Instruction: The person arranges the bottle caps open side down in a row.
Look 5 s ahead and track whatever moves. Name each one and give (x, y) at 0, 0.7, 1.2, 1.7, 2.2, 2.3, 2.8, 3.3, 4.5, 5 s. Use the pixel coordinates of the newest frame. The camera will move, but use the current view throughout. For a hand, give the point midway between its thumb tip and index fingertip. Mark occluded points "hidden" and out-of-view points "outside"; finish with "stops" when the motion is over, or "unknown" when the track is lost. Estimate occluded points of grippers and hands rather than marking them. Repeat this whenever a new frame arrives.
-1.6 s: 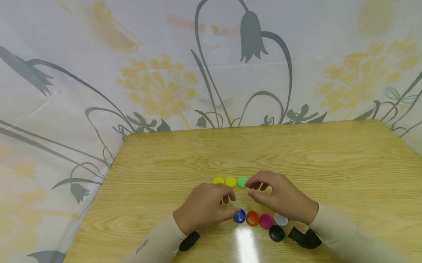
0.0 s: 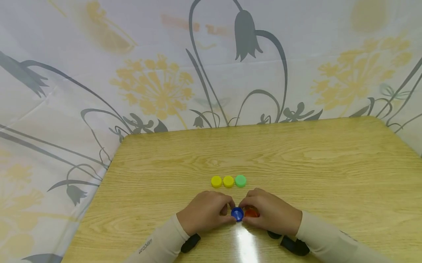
blue bottle cap: (237, 214) (238, 214) (238, 206) (239, 198) (240, 197) (241, 197) (240, 195) (240, 195) (240, 188) (249, 174)
left hand: (236, 214) (237, 214) (238, 208) (240, 200) (240, 197) (240, 196) (240, 195) (239, 197) (240, 189) (249, 174)
right hand: (242, 215) (241, 214) (240, 208) (241, 199) (242, 199) (243, 199) (243, 198) (242, 195) (242, 189) (251, 176)

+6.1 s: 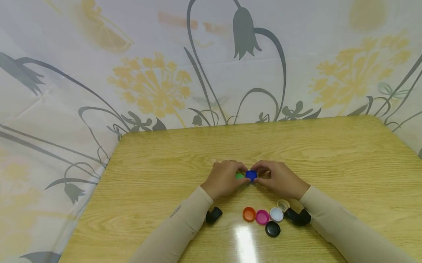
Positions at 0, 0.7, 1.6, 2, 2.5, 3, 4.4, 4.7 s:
left hand: (251, 176) (250, 179) (250, 174) (251, 179) (248, 204) (250, 214) (248, 218) (247, 217)
right hand: (254, 176) (254, 179) (256, 176) (256, 181) (255, 199) (252, 209) (248, 217) (249, 216)

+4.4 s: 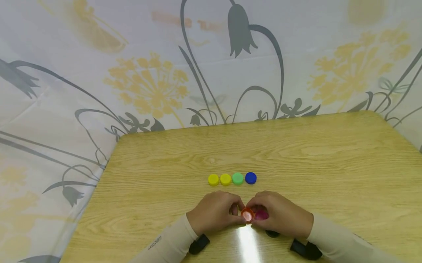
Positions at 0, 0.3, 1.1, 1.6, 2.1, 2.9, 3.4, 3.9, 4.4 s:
orange bottle cap: (247, 215) (247, 214) (248, 199) (247, 194) (248, 194) (249, 192) (250, 184) (259, 171) (264, 169)
left hand: (247, 217) (247, 216) (247, 197) (247, 190) (247, 194) (249, 193) (250, 183) (259, 173) (265, 170)
right hand: (248, 217) (248, 216) (249, 200) (250, 195) (252, 190) (252, 191) (253, 186) (262, 173) (266, 170)

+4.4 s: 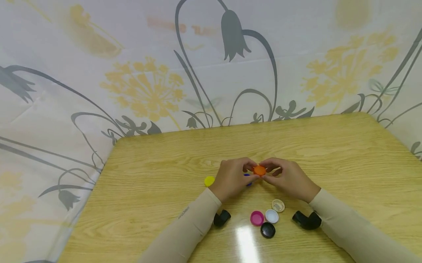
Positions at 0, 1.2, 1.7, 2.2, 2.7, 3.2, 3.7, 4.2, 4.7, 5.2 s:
pink bottle cap: (257, 218) (257, 218) (257, 218) (257, 218) (257, 218) (257, 218) (258, 217) (256, 215) (254, 207) (254, 200)
left hand: (261, 171) (260, 177) (260, 177) (253, 175) (255, 201) (257, 216) (258, 216) (258, 216) (256, 207) (255, 201)
right hand: (261, 171) (262, 179) (262, 179) (265, 179) (260, 204) (259, 213) (261, 216) (260, 214) (258, 208) (258, 201)

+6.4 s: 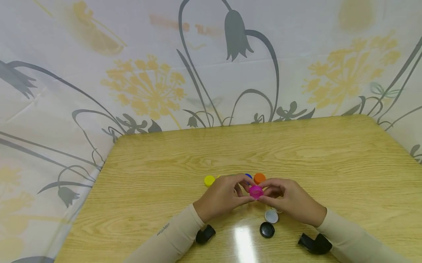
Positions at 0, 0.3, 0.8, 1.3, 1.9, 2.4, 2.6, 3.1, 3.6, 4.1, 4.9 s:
pink bottle cap: (256, 192) (256, 193) (255, 193) (257, 192) (259, 187) (266, 176) (270, 174) (272, 175) (272, 178) stops
left hand: (256, 193) (257, 194) (255, 195) (258, 193) (260, 187) (267, 176) (269, 175) (272, 175) stops
right hand: (259, 194) (259, 191) (258, 192) (259, 191) (261, 188) (269, 177) (271, 175) (274, 176) stops

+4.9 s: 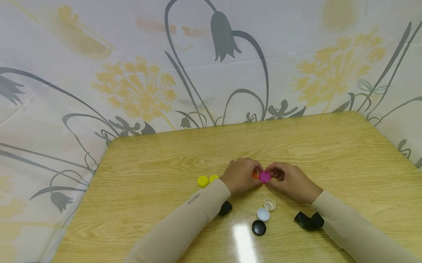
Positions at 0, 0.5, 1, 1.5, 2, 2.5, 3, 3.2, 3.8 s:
clear bottle cap: (270, 205) (270, 205) (270, 205) (270, 205) (268, 203) (266, 202) (266, 200) (266, 197) (266, 191)
left hand: (264, 177) (261, 175) (264, 191) (264, 197) (264, 200) (264, 201) (264, 200) (265, 197) (266, 191)
right hand: (266, 177) (269, 176) (274, 195) (272, 204) (271, 205) (269, 204) (268, 202) (268, 199) (268, 193)

